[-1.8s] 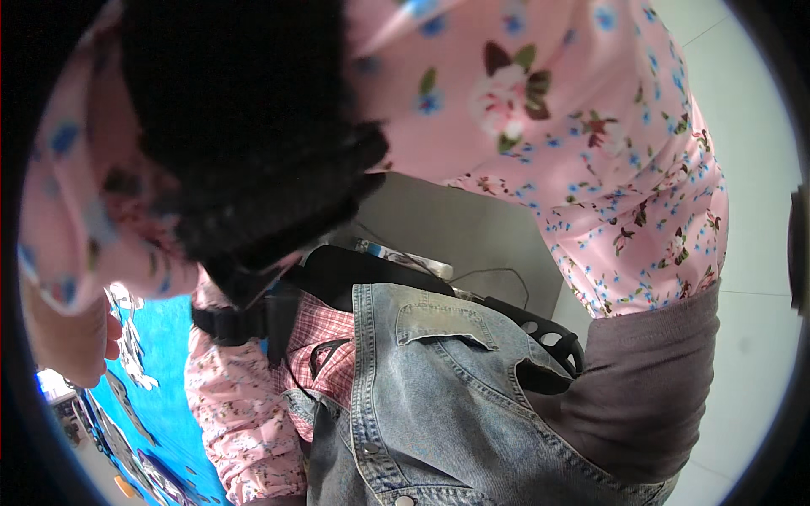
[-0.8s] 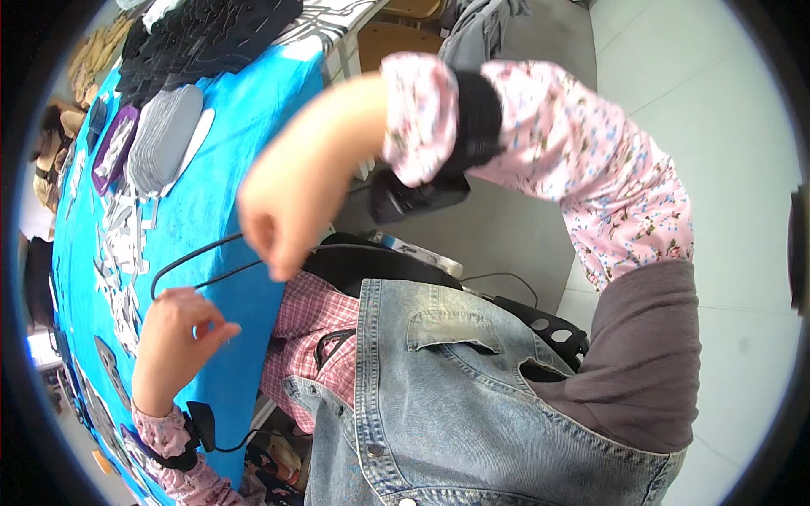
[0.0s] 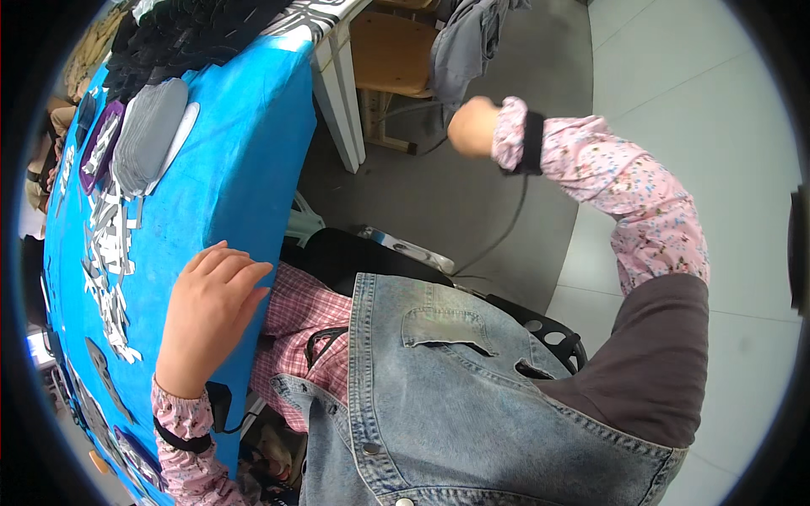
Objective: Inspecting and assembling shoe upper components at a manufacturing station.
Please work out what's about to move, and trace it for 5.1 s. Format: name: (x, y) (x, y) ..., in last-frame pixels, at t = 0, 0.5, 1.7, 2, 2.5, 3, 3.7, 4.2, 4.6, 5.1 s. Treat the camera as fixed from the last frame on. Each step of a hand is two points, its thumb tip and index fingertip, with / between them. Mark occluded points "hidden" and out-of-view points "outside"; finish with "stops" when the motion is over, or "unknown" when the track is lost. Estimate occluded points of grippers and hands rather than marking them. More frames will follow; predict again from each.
black shoe upper panel with cutouts: (104, 371) (104, 371) (104, 371) (104, 371) (104, 371) (104, 371) (108, 371) (65, 394) (161, 279) (182, 270)
left hand: (259, 292)/(264, 270) (306, 320)/(290, 248) (267, 420)/(271, 413) (254, 432)/(257, 428) (248, 369)/(258, 357) (267, 306)/(272, 298) (140, 413)/(130, 409) (118, 457)/(109, 447) (142, 384)/(135, 371) (145, 359)/(142, 354)
right hand: (472, 145)/(471, 143) (90, 248)/(132, 260) (220, 339)/(183, 334) (250, 337)/(224, 334) (292, 259)/(281, 252) (186, 327)/(174, 329) (165, 292)/(162, 293) (162, 300)/(156, 294) (139, 294)/(142, 277) (156, 257)/(155, 241)

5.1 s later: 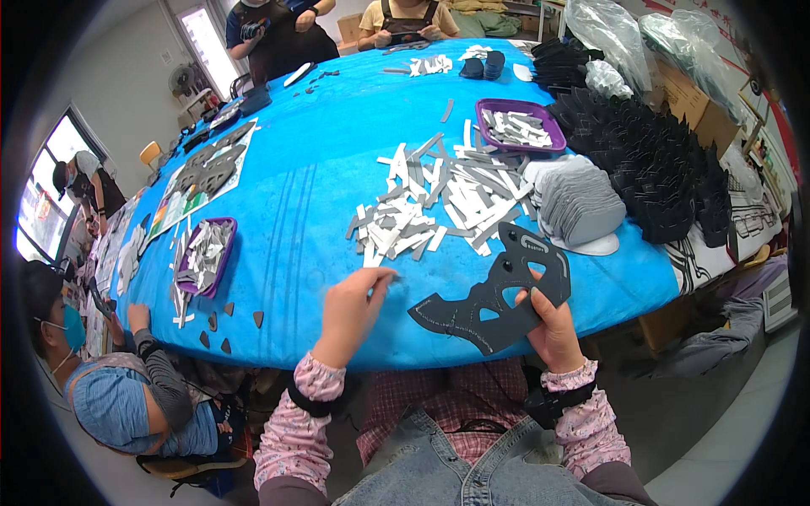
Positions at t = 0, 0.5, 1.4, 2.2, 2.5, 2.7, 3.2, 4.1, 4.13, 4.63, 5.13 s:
black shoe upper panel with cutouts: (500, 297) (506, 289) (510, 302) (489, 315) (489, 295) (485, 298) (483, 296) (483, 297) (483, 297) (482, 296) (497, 298)
short gray and white strip: (394, 278) (409, 302) (451, 326) (441, 325) (437, 324) (437, 327) (439, 327) (439, 326) (439, 326) (438, 325) hidden
left hand: (386, 281)/(388, 275) (404, 302)/(394, 292) (440, 352)/(439, 330) (412, 354)/(407, 347) (415, 334)/(408, 329) stops
right hand: (536, 290)/(524, 267) (542, 281)/(534, 258) (539, 294)/(534, 268) (472, 353)/(475, 342) (472, 334)/(483, 310) (473, 324)/(485, 312) (477, 322)/(485, 311) stops

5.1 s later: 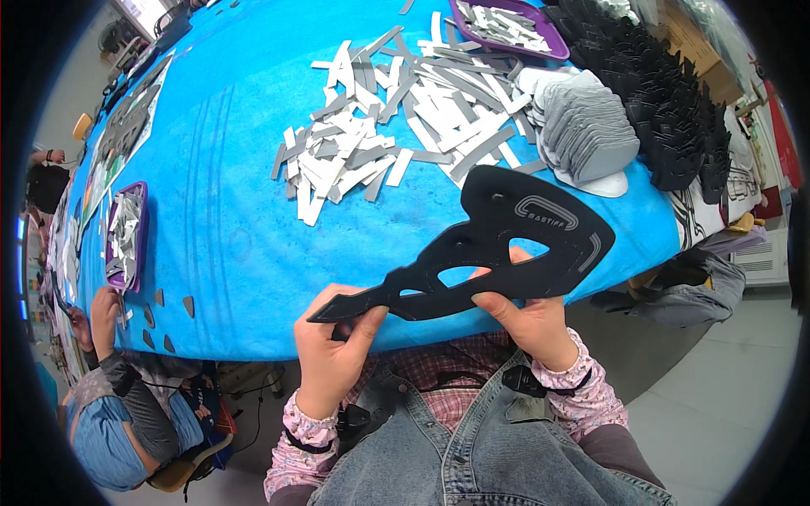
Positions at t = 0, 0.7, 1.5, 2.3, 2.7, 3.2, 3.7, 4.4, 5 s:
black shoe upper panel with cutouts: (491, 257) (199, 220) (218, 213) (264, 203) (264, 200) (263, 204) (455, 272) (447, 260) (443, 276)
long gray strip: (483, 152) (479, 155) (458, 277) (435, 286) (432, 286) (432, 293) (424, 300) (425, 294) (426, 290)
left hand: (384, 310)/(375, 302) (222, 301)/(232, 281) (225, 296)/(235, 277) (245, 286)/(253, 266) (249, 284)/(252, 261) (248, 286)/(252, 266) (360, 341)/(373, 323) (372, 311)/(354, 296) (377, 316)/(368, 326)
right hand: (471, 298)/(478, 278) (494, 185)/(491, 163) (479, 259)/(488, 236) (463, 283)/(456, 271) (463, 286)/(453, 270) (459, 317)/(455, 290) (559, 326)/(530, 247) (510, 308)/(529, 284) (521, 286)/(523, 280)

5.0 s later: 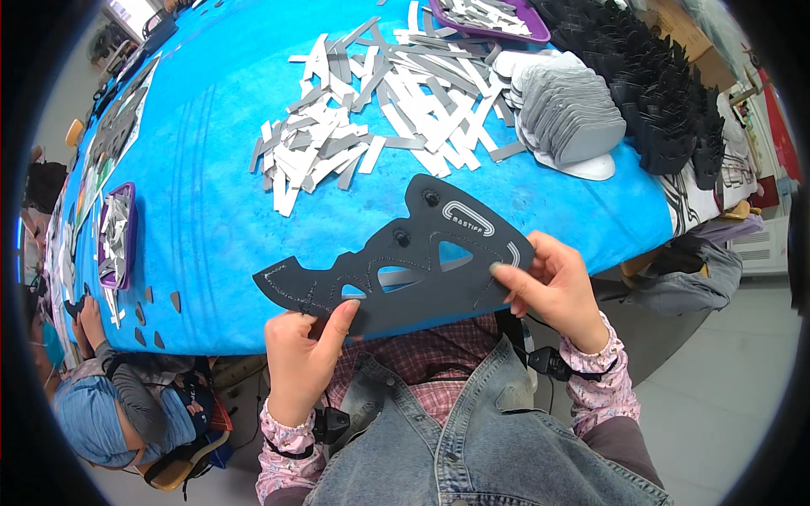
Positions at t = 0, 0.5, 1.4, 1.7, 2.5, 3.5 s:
black shoe upper panel with cutouts: (418, 263) (410, 247) (412, 262) (415, 264) (417, 264) (408, 268)
long gray strip: (400, 277) (336, 283) (396, 276) (399, 278) (400, 277) (390, 278)
left hand: (352, 304)/(344, 315) (330, 293)/(327, 295) (346, 296)/(340, 301) (351, 293)/(336, 316) (351, 294)/(326, 328) (335, 290)/(334, 298)
right hand: (499, 272)/(502, 266) (491, 270)/(505, 256) (497, 265)/(520, 276) (498, 270)/(522, 282) (497, 273)/(519, 286) (498, 276)/(515, 289)

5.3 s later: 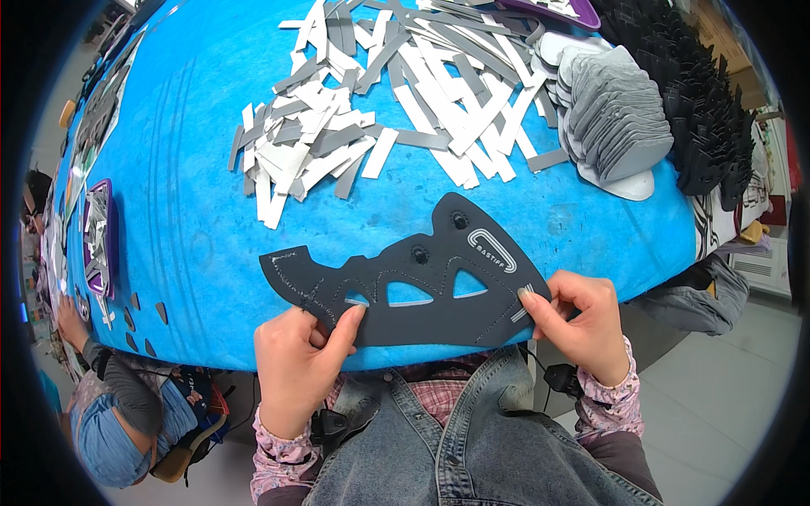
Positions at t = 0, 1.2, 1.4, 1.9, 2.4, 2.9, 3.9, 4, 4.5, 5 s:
black shoe upper panel with cutouts: (430, 283) (430, 324) (448, 334) (464, 344) (481, 340) stops
long gray strip: (410, 302) (397, 349) (412, 358) (431, 371) (452, 366) (452, 365) (452, 364) (452, 363) (460, 360) (459, 363)
left hand: (358, 313)/(327, 346) (367, 363)/(380, 331) (380, 371)/(396, 339) (402, 383)/(415, 349) (420, 383)/(417, 356) (421, 377)/(413, 365) (417, 372)/(424, 353) (418, 372)/(423, 352) (416, 366)/(424, 345) (412, 373)/(415, 348)
right hand: (526, 297)/(547, 315) (585, 339)/(554, 330) (510, 374)/(508, 317) (509, 383)/(518, 333) (496, 376)/(470, 347) (489, 391)/(478, 345) unknown

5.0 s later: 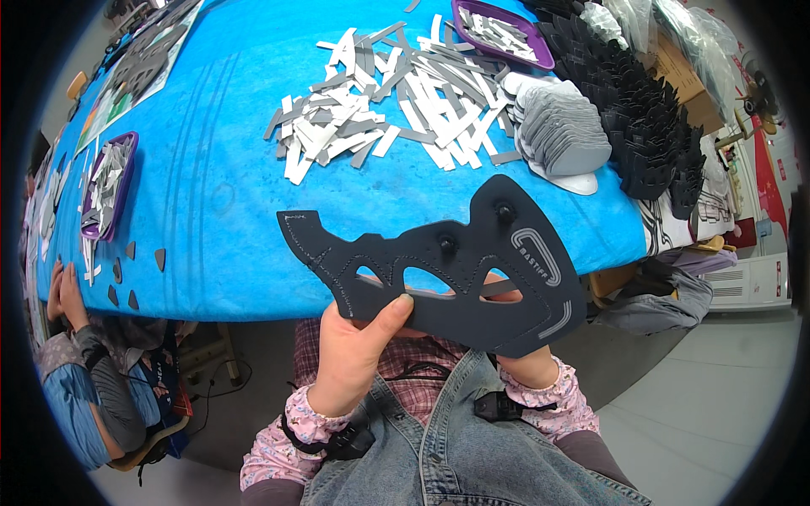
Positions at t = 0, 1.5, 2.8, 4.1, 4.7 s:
black shoe upper panel with cutouts: (458, 273) (451, 277) (422, 278) (418, 273) (415, 272)
long gray strip: (443, 295) (439, 300) (398, 292) stops
left hand: (403, 300)/(405, 286) (433, 318)/(438, 292) (413, 308)/(411, 290) (405, 302)/(403, 283) (404, 299)/(403, 281)

